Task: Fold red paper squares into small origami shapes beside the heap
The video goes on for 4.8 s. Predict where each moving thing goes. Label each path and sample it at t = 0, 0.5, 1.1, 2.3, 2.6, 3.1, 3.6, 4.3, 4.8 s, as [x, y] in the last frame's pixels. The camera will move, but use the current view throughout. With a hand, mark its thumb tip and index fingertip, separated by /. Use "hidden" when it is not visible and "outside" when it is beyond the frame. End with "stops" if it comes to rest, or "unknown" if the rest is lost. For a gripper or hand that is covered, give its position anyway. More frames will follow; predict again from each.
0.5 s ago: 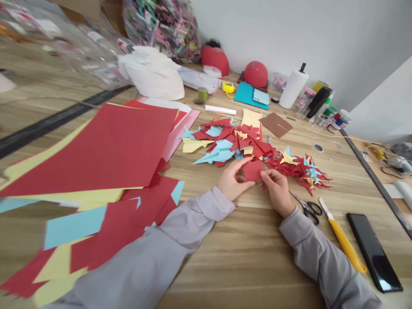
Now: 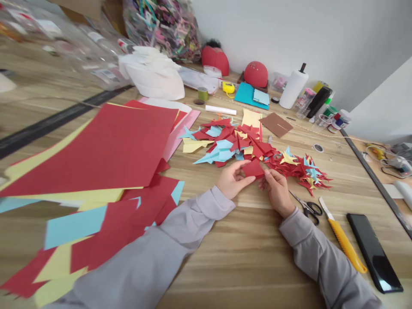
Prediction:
small red paper square: [254, 169] [251, 186] [252, 181] [251, 167] [249, 164] [251, 164] stops
left hand: [257, 177]/[252, 162] [253, 171]/[254, 176] [251, 176]/[253, 175] [250, 169]/[252, 163] [250, 169]/[252, 166] [255, 179]/[254, 169] [252, 177]/[252, 171] [255, 177]/[252, 175] [255, 175]/[247, 172]
right hand: [265, 171]/[261, 179] [258, 176]/[260, 180] [262, 176]/[266, 175] [255, 180]/[256, 180] [256, 179]/[256, 180] [258, 177]/[258, 179] [254, 181]/[255, 177] [260, 174]/[263, 177] [259, 175]/[264, 172]

